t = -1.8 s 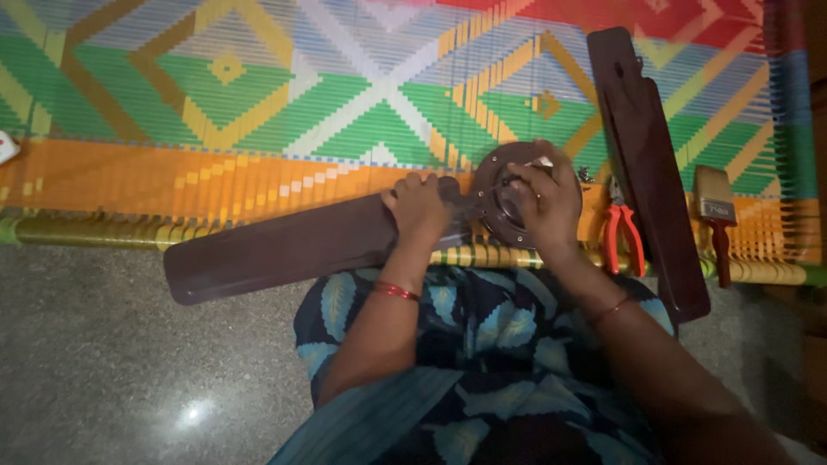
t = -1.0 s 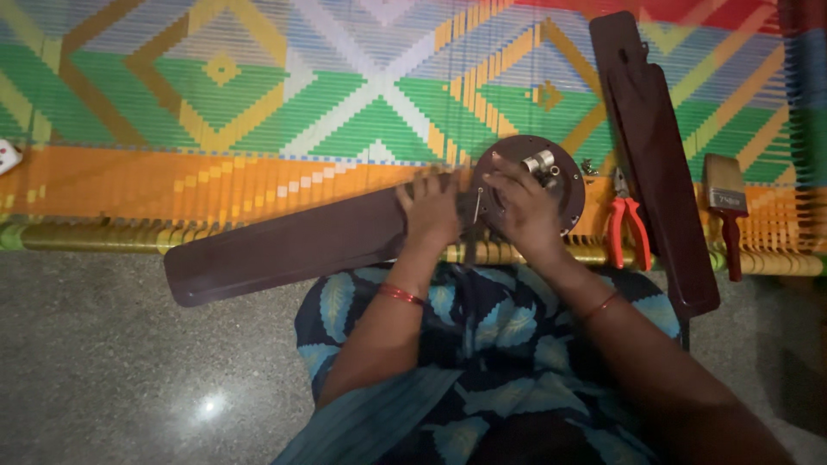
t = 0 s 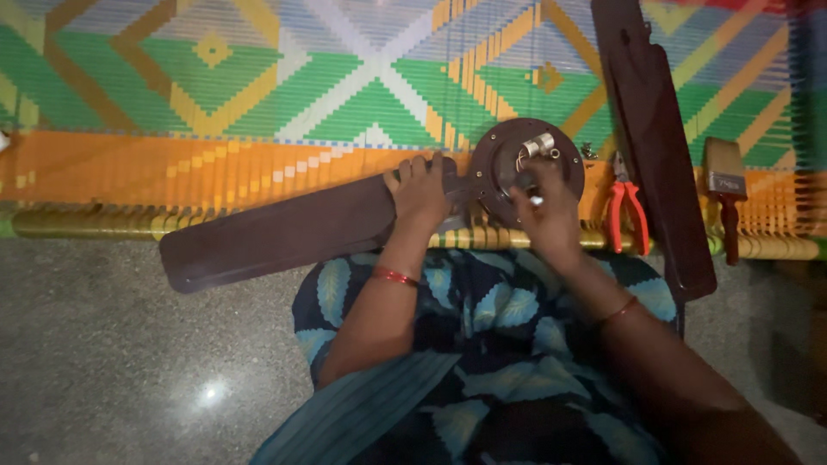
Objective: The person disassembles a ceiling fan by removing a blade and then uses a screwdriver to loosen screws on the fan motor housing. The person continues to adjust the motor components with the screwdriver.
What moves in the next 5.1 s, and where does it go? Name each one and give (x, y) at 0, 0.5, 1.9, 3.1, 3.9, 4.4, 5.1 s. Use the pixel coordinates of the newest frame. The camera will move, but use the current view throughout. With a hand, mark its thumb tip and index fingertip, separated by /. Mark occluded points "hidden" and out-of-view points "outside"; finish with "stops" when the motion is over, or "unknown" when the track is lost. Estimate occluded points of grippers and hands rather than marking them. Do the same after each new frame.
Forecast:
black-handled screwdriver: (527, 191) (522, 154) (511, 164) (508, 169) (500, 181) (500, 175) (507, 166)
right hand: (516, 193)/(526, 168) (520, 158)/(540, 133) (515, 164)/(514, 148) (521, 170)/(507, 146) (497, 176)/(497, 165) (497, 166)/(498, 149) (510, 162)/(508, 150)

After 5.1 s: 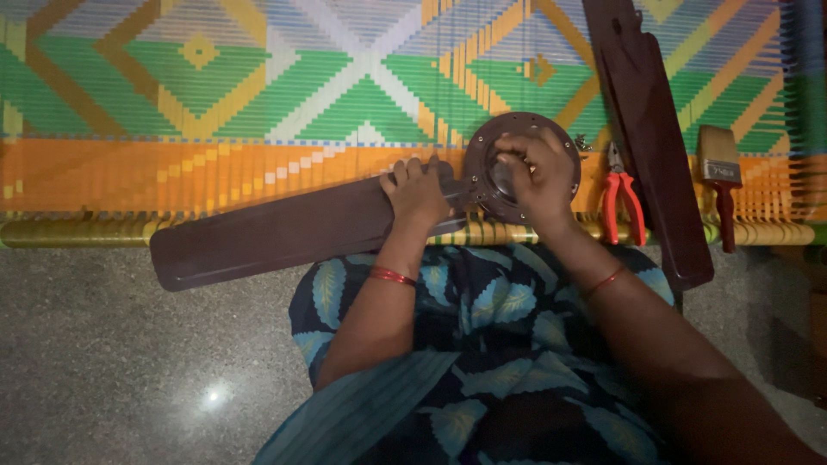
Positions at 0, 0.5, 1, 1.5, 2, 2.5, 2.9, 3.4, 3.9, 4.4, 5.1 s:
left hand: (454, 211)/(433, 156) (452, 209)/(433, 154) (451, 206)/(443, 163) (461, 201)/(468, 168) (466, 200)/(472, 174) (467, 198)/(473, 174) (466, 199)/(471, 178) (461, 199)/(470, 177) (468, 204)/(469, 174) (464, 199)/(469, 176) (469, 194)/(470, 172)
right hand: (505, 156)/(502, 144) (506, 161)/(499, 152) (504, 159)/(500, 150) (498, 165)/(503, 153) (495, 168)/(495, 154) (503, 159)/(499, 143) (500, 163)/(492, 151) (507, 160)/(497, 148) (494, 169)/(494, 161) (500, 169)/(496, 159) (499, 172)/(488, 160)

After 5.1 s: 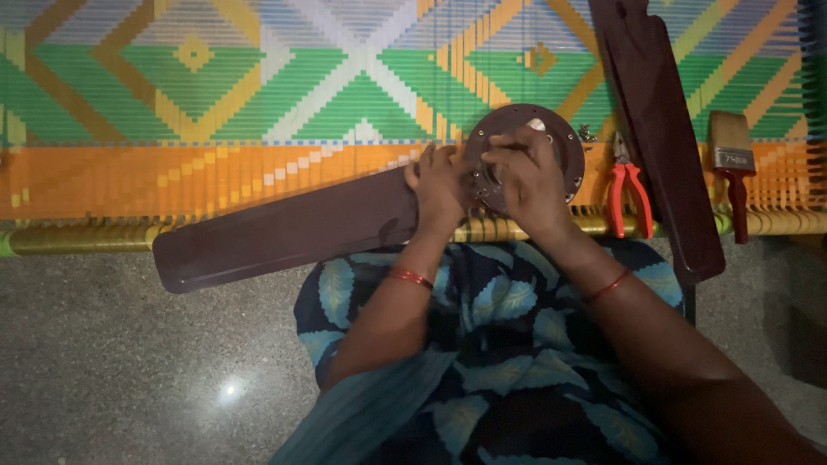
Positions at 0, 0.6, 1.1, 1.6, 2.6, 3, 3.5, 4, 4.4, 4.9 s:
black-handled screwdriver: (491, 163) (491, 163) (528, 152) (589, 187) hidden hidden hidden hidden hidden (639, 224)
left hand: (474, 190)/(474, 168) (473, 177)/(471, 163) (459, 178)/(467, 172) (484, 170)/(478, 165) (508, 190)/(508, 183) (453, 149)/(454, 140) (440, 147)/(443, 137) (597, 311)/(608, 324) (612, 384)/(605, 373) (622, 365)/(615, 345)
right hand: (501, 167)/(489, 155) (492, 172)/(487, 162) (543, 149)/(544, 142) (640, 159)/(638, 154) (520, 184)/(519, 179) (607, 136)/(609, 135) (610, 135)/(614, 136) (617, 171)/(617, 164) (615, 164)/(614, 158) (602, 169)/(588, 160)

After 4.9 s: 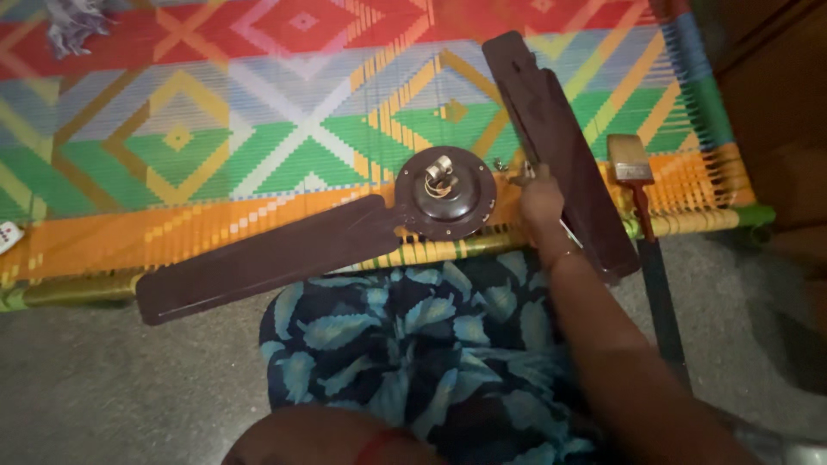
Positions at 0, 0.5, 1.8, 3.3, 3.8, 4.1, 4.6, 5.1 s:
black-handled screwdriver: (566, 230) (566, 227) (570, 218) (568, 201) (569, 205) (567, 204) (563, 199) (564, 198)
left hand: (484, 325)/(488, 314) (524, 446)/(546, 424) (402, 250)/(403, 229) stops
right hand: (524, 186)/(513, 180) (523, 191)/(507, 175) (523, 190)/(507, 170) (509, 178)/(513, 176) (520, 175)/(522, 172) (514, 176)/(515, 176) stops

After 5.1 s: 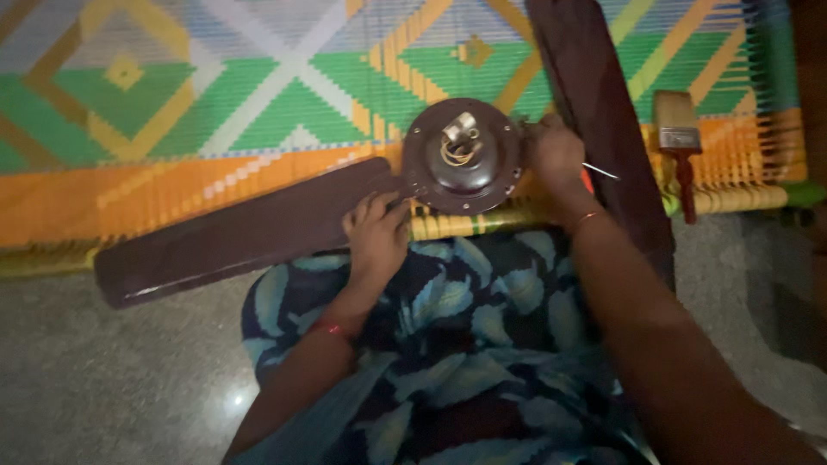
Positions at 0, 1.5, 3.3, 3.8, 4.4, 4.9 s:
dark brown fan blade: (252, 234) (271, 187) (629, 140) stops
black-handled screwdriver: (589, 167) hidden hidden hidden (734, 241) (667, 244)
left hand: (404, 227)/(407, 203) (239, 179)/(237, 176) unknown
right hand: (528, 142)/(530, 139) (465, 249)/(465, 227) (671, 163)/(678, 147) (680, 169)/(674, 155) (656, 182)/(652, 159) (577, 231)/(561, 203)

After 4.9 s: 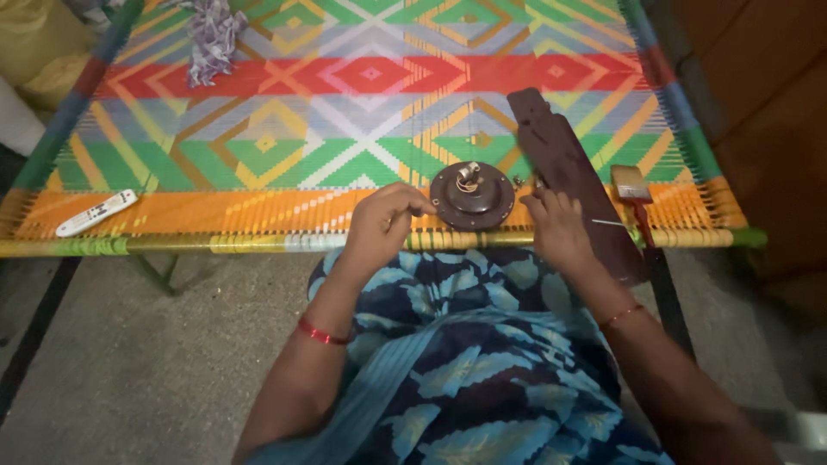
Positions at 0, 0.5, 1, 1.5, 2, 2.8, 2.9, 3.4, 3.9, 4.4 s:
black-handled screwdriver: (594, 220) (541, 219) (524, 277) (510, 282) (513, 280) (530, 276) (531, 279) (538, 267) (528, 252) (514, 239)
round brown fan motor housing: (472, 195) (472, 195) (472, 195) (472, 195) (472, 195) (472, 195) (472, 195) (477, 217) (466, 208) (448, 208)
left hand: (402, 212)/(427, 208) (388, 199)/(395, 186) (417, 248)/(421, 230) (424, 262)/(422, 231) (428, 252)/(410, 234) (428, 247)/(410, 246) (426, 242)/(408, 243) (446, 243)/(437, 236) (427, 222)/(427, 227) (415, 218)/(407, 215)
right hand: (539, 219)/(525, 198) (543, 215)/(548, 173) (534, 247)/(534, 235) (530, 251)/(528, 242) (525, 252)/(524, 240) (544, 242)/(539, 236) (543, 241)/(538, 237) (519, 234)/(521, 232) (500, 231)/(506, 225) (496, 238)/(506, 224)

